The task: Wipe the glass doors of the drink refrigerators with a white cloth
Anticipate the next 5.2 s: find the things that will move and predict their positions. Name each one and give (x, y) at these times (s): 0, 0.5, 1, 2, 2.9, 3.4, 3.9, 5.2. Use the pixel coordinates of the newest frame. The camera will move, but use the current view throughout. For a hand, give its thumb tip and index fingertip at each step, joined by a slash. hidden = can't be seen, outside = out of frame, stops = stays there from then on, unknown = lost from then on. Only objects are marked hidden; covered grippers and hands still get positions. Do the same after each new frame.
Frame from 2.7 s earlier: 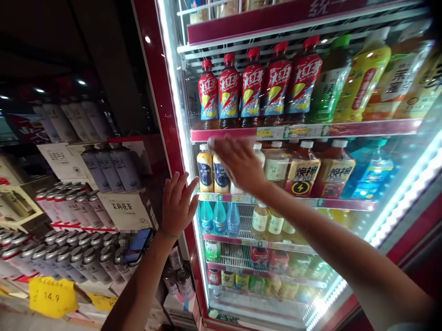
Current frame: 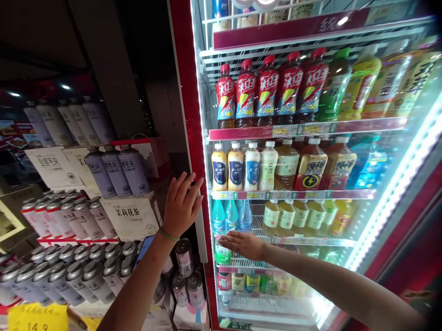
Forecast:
white cloth: (222, 240) (229, 139) (225, 225) (277, 130) (332, 115) (311, 239) (370, 135) (386, 239)
left hand: (200, 196)/(204, 179) (206, 195)/(210, 179) (210, 193)/(214, 176) (248, 187)/(254, 169) (280, 195)/(291, 178) (294, 201)/(305, 186) (324, 198)/(339, 181) (372, 208)/(393, 192)
right hand: (235, 243)/(218, 245) (230, 158)/(212, 145) (240, 227)/(221, 230) (282, 156)/(273, 140) (324, 143)/(325, 121) (323, 243)/(305, 242) (367, 156)/(379, 136) (395, 248)/(376, 242)

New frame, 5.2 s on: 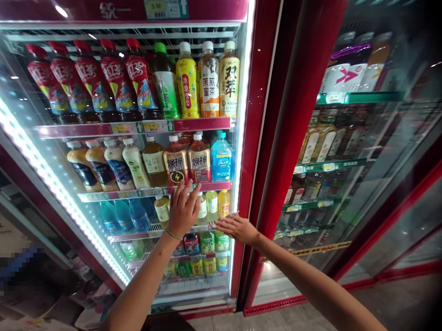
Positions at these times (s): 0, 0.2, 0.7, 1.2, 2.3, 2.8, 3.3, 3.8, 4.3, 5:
white cloth: (222, 222) (233, 157) (238, 196) (245, 163) (20, 137) (32, 153) (169, 132) (252, 155) (145, 168) (47, 194)
left hand: (197, 199)/(201, 185) (197, 193)/(199, 179) (196, 200)/(199, 185) (182, 202)/(183, 187) outside outside (113, 183)/(101, 164) (159, 186)/(159, 169) (91, 196)/(88, 180) (13, 215)/outside
right hand: (226, 228)/(213, 226) (227, 177)/(218, 162) (229, 207)/(226, 195) (235, 182)/(239, 165) (30, 160)/(3, 136) (56, 171)/(16, 154) (166, 152)/(160, 129) (235, 172)/(247, 157) (141, 184)/(135, 169) (56, 207)/(32, 195)

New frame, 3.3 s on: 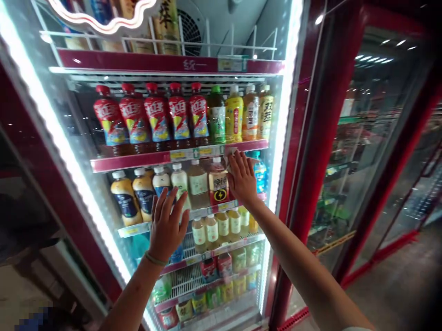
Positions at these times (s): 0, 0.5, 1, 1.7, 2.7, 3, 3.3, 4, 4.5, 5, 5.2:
white cloth: (235, 156) (294, 169) (207, 191) (98, 236) (288, 193) (282, 198) (224, 217) (122, 254) (207, 232) (288, 213) (284, 222)
left hand: (185, 210)/(187, 193) (223, 206)/(227, 191) (159, 228)/(160, 211) (76, 268)/(70, 248) (211, 224)/(216, 210) (198, 234)/(202, 219) (164, 248)/(166, 231) (88, 287)/(87, 269) (157, 261)/(158, 246) (205, 248)/(209, 232) (196, 252)/(199, 236)
right hand: (227, 173)/(230, 155) (279, 184)/(290, 171) (199, 208)/(203, 194) (106, 249)/(86, 239) (274, 206)/(282, 193) (266, 210)/(279, 199) (211, 226)/(221, 212) (114, 276)/(107, 261) (199, 244)/(198, 230) (271, 223)/(286, 212) (265, 230)/(283, 222)

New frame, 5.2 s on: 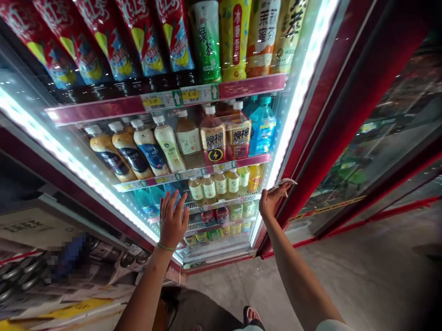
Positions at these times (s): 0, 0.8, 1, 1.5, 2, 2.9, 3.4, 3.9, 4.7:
white cloth: (285, 184) (144, 219) (137, 224) (38, 131) (71, 114) (133, 82) (194, 201) (217, 170) (243, 183)
left hand: (186, 208)/(187, 195) (112, 232)/(112, 219) (102, 234)/(100, 221) (93, 230)/(81, 218) (90, 234)/(79, 221) (130, 220)/(115, 208) (156, 209)/(145, 197) (189, 197)/(185, 184) (219, 178)/(224, 164)
right hand: (262, 191)/(284, 184) (145, 230)/(137, 222) (138, 233)/(128, 226) (80, 161)/(19, 144) unknown

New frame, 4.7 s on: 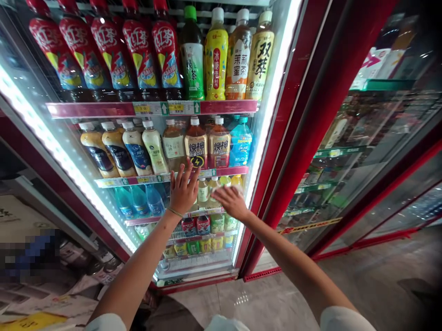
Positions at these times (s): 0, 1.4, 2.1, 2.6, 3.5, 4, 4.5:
white cloth: (221, 190) (273, 141) (280, 149) (292, 99) (221, 177) (267, 173) hidden
left hand: (197, 182)/(200, 169) (199, 178)/(200, 165) (199, 178)/(201, 166) (198, 178)/(201, 166) (198, 178)/(199, 166) (197, 178)/(199, 167) (146, 190)/(149, 178)
right hand: (226, 197)/(212, 191) (262, 154)/(267, 136) (269, 165)/(272, 157) (280, 124)/(280, 109) (223, 189)/(216, 179) (262, 178)/(262, 170) unknown

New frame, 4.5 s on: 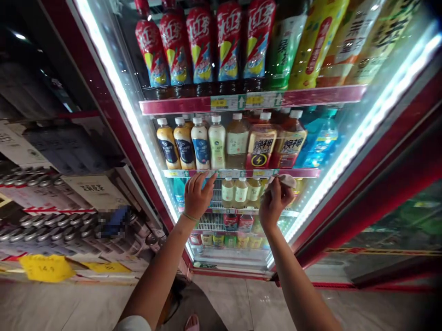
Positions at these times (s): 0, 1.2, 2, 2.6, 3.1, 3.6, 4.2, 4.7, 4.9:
white cloth: hidden (160, 171) (159, 178) (172, 180) (190, 192) (234, 199) (296, 209) (311, 204) (313, 205)
left hand: (211, 186)/(217, 175) (134, 186)/(138, 176) (132, 183)/(127, 169) (134, 188)/(125, 172) (155, 205)/(154, 191) (171, 207)/(175, 195) (199, 210)/(204, 198) (234, 205)/(239, 192) (240, 205)/(238, 190)

